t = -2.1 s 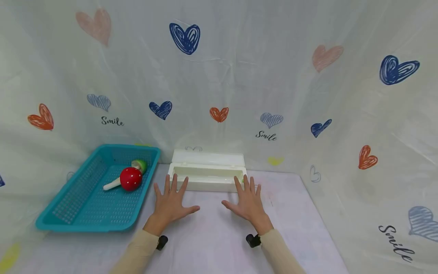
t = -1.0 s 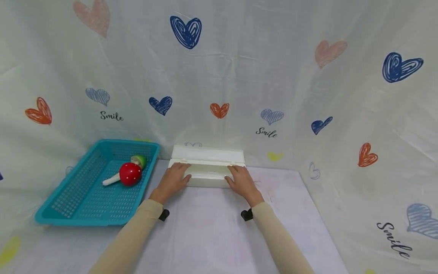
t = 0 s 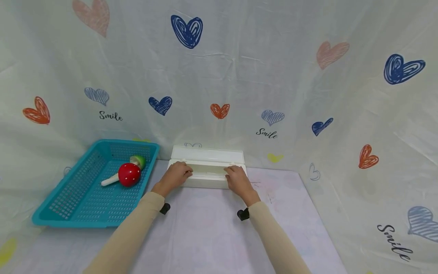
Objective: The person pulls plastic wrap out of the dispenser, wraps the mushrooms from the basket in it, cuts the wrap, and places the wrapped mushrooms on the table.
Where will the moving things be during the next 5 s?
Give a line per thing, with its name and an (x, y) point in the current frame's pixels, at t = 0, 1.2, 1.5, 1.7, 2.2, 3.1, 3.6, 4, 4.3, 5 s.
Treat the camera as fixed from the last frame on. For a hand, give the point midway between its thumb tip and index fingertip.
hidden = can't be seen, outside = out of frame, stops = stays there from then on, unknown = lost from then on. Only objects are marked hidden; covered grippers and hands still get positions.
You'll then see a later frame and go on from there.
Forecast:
left hand: (189, 175) (186, 172) (185, 168) (184, 169) (186, 174) (181, 178) (180, 176) (182, 172) (183, 171) (176, 168)
right hand: (223, 174) (225, 174) (225, 169) (223, 173) (228, 177) (232, 178) stops

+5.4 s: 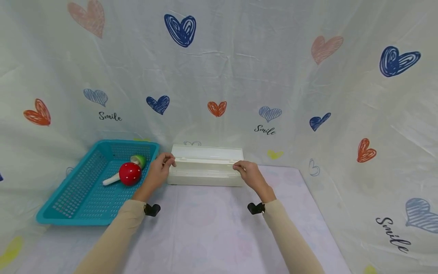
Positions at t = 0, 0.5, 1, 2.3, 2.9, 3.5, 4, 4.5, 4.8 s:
clear plastic wrap: (206, 168) (206, 167) (206, 166) (206, 180) (205, 197) (207, 200) stops
left hand: (171, 160) (174, 164) (173, 164) (169, 179) (174, 212) (177, 220) (170, 230) (164, 229) (167, 227)
right hand: (231, 169) (233, 170) (235, 166) (241, 181) (232, 211) (233, 212) (235, 223) (236, 227) (236, 227)

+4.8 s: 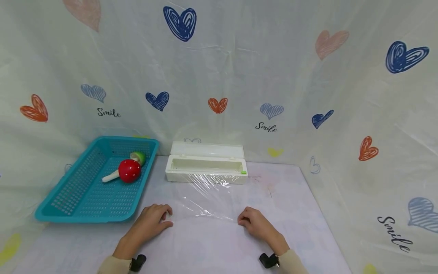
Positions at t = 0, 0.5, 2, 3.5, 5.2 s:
left hand: (167, 225) (165, 227) (180, 217) (127, 148) unknown
right hand: (236, 226) (236, 226) (228, 197) (223, 204) (223, 205)

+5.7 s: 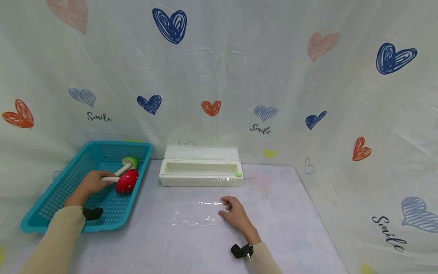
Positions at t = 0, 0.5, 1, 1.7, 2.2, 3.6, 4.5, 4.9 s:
red spotted toy mushroom: (123, 181) (124, 169) (136, 160) (183, 185) (206, 199) (206, 205) stops
left hand: (105, 181) (106, 172) (124, 162) (170, 187) (193, 202) (194, 209) stops
right hand: (218, 209) (218, 209) (218, 209) (218, 209) (217, 210) (238, 227) (237, 222) (228, 206)

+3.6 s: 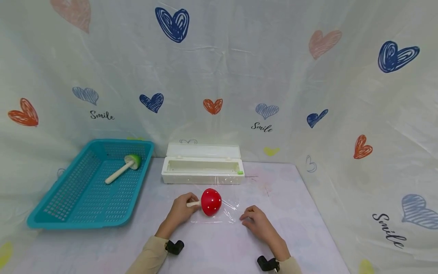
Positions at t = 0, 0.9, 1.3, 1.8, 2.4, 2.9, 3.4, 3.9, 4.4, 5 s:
clear plastic wrap: (205, 204) (204, 201) (203, 198) (200, 196) (200, 198) (191, 202) (192, 199) (195, 195) (196, 196) (199, 194)
left hand: (196, 206) (198, 206) (198, 207) (198, 208) (196, 207) (168, 226) (169, 214) (174, 201) (189, 208) (186, 204)
right hand: (240, 224) (238, 219) (230, 203) (214, 194) (209, 201) (206, 202) (207, 202) (207, 202) (208, 199) (214, 199)

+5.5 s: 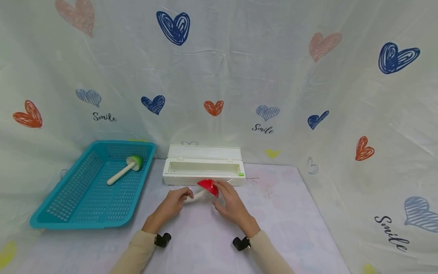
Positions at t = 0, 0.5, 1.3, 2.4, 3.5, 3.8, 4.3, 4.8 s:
red spotted toy mushroom: (205, 190) (204, 187) (206, 182) (212, 180) (206, 196) (205, 196) stops
clear plastic wrap: (203, 190) (203, 185) (203, 182) (207, 179) (204, 190) stops
left hand: (186, 200) (189, 198) (188, 186) (192, 184) (190, 206) (188, 205) (185, 200) (186, 198)
right hand: (211, 194) (212, 186) (211, 183) (219, 183) (212, 196) (210, 196) (206, 196) (205, 194)

